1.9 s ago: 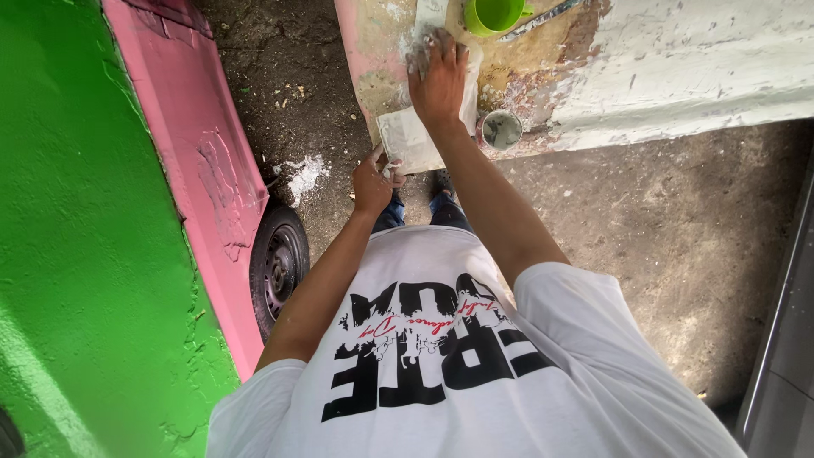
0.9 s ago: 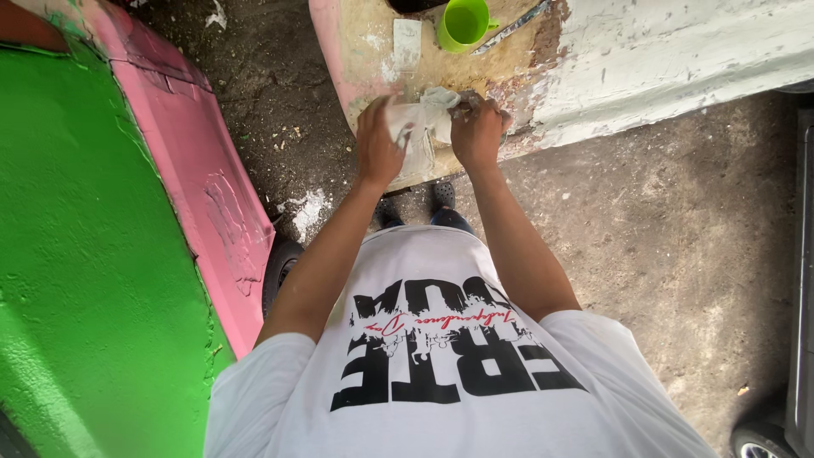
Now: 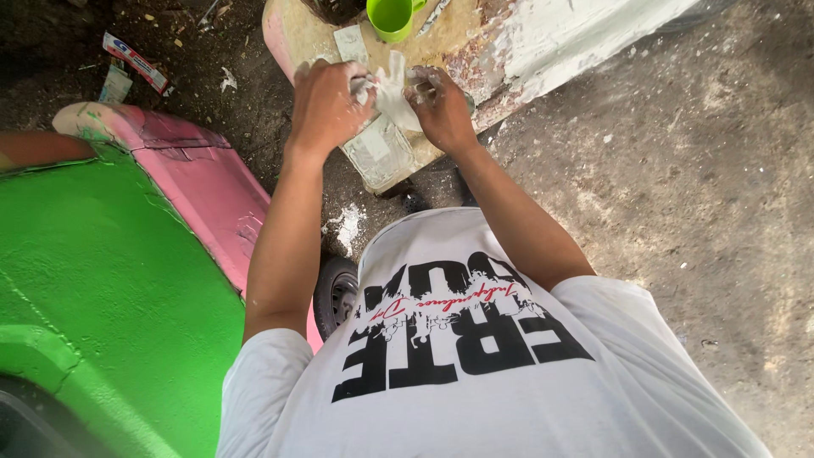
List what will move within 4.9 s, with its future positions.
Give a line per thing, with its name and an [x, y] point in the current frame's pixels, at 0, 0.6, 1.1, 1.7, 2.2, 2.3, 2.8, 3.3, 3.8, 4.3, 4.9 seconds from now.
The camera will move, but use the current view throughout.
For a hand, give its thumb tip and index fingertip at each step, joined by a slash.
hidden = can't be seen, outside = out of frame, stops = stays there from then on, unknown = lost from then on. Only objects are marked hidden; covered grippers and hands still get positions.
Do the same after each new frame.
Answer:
translucent white plastic bag: [393, 94] [323, 114] [292, 143] [342, 148] [381, 119] [380, 117] [356, 118] [385, 79] [403, 43] [372, 61] [341, 83]
square putty mixing plate: [378, 150] [371, 156] [361, 141] [300, 157] stops
left hand: [371, 88]/[369, 82] [283, 114]/[277, 109] [257, 137]/[257, 146] [286, 146]/[290, 149] [308, 145]/[300, 154] [303, 149]/[297, 141] [280, 127]/[264, 123] [331, 139]/[337, 153] [374, 138]/[349, 109] [378, 155]/[360, 118] [382, 147]/[357, 116]
right hand: [411, 97]/[416, 73] [401, 152]/[409, 129] [393, 139]/[401, 128] [391, 165]/[389, 149] [455, 73]/[449, 61] [435, 54]/[430, 49] [417, 70]/[404, 71] outside outside outside/[333, 3] [300, 30]/[284, 46]

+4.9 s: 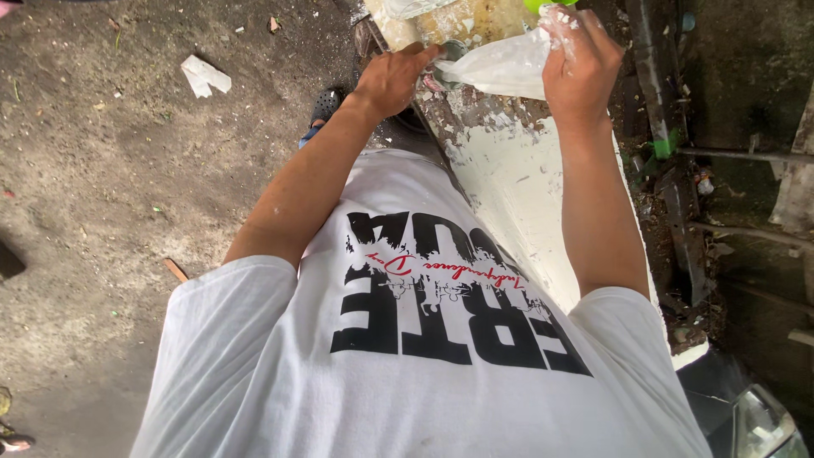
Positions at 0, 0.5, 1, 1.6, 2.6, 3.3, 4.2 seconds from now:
translucent white plastic bag: [501, 66] [494, 65] [496, 54] [465, 54] [494, 68] [503, 81] [530, 56]
left hand: [402, 77]/[437, 48] [416, 75]/[447, 47] [482, 50]/[490, 47] [455, 51]/[464, 48] [484, 47]/[487, 41] [510, 66]/[515, 58] [486, 57]/[526, 20]
right hand: [559, 26]/[554, 7] [545, 25]/[536, 6] [533, 9]/outside [493, 59]/[481, 47] [533, 93]/[536, 83] [549, 101]/[556, 98] [545, 67]/[546, 58]

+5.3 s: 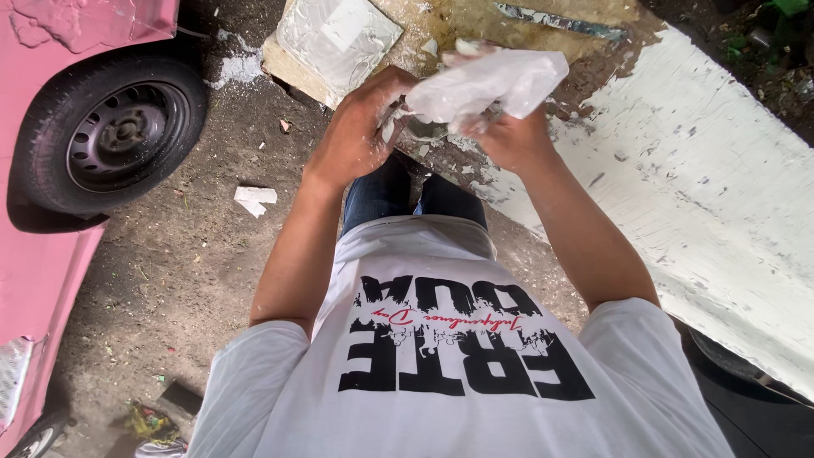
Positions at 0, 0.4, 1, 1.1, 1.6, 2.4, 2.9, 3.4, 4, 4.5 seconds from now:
translucent white plastic bag: [486, 84] [475, 86] [476, 98] [457, 102] [484, 91] [467, 108] [454, 93] [429, 99] [416, 89] [429, 76]
left hand: [403, 120]/[423, 97] [406, 123]/[402, 81] [404, 111]/[405, 83] [397, 114]/[403, 81] [410, 113]/[407, 78] [411, 97]/[420, 79] [421, 99]/[416, 78] [412, 113]/[415, 80] [377, 72]/[398, 78] [423, 90]/[427, 79]
right hand: [460, 128]/[467, 96] [468, 98]/[470, 87] [482, 97]/[479, 74] [470, 102]/[462, 85] [495, 90]/[486, 79] [468, 89]/[466, 78] [475, 81]/[463, 70] [447, 102]/[435, 88] [434, 109]/[440, 101] [444, 107]/[450, 87]

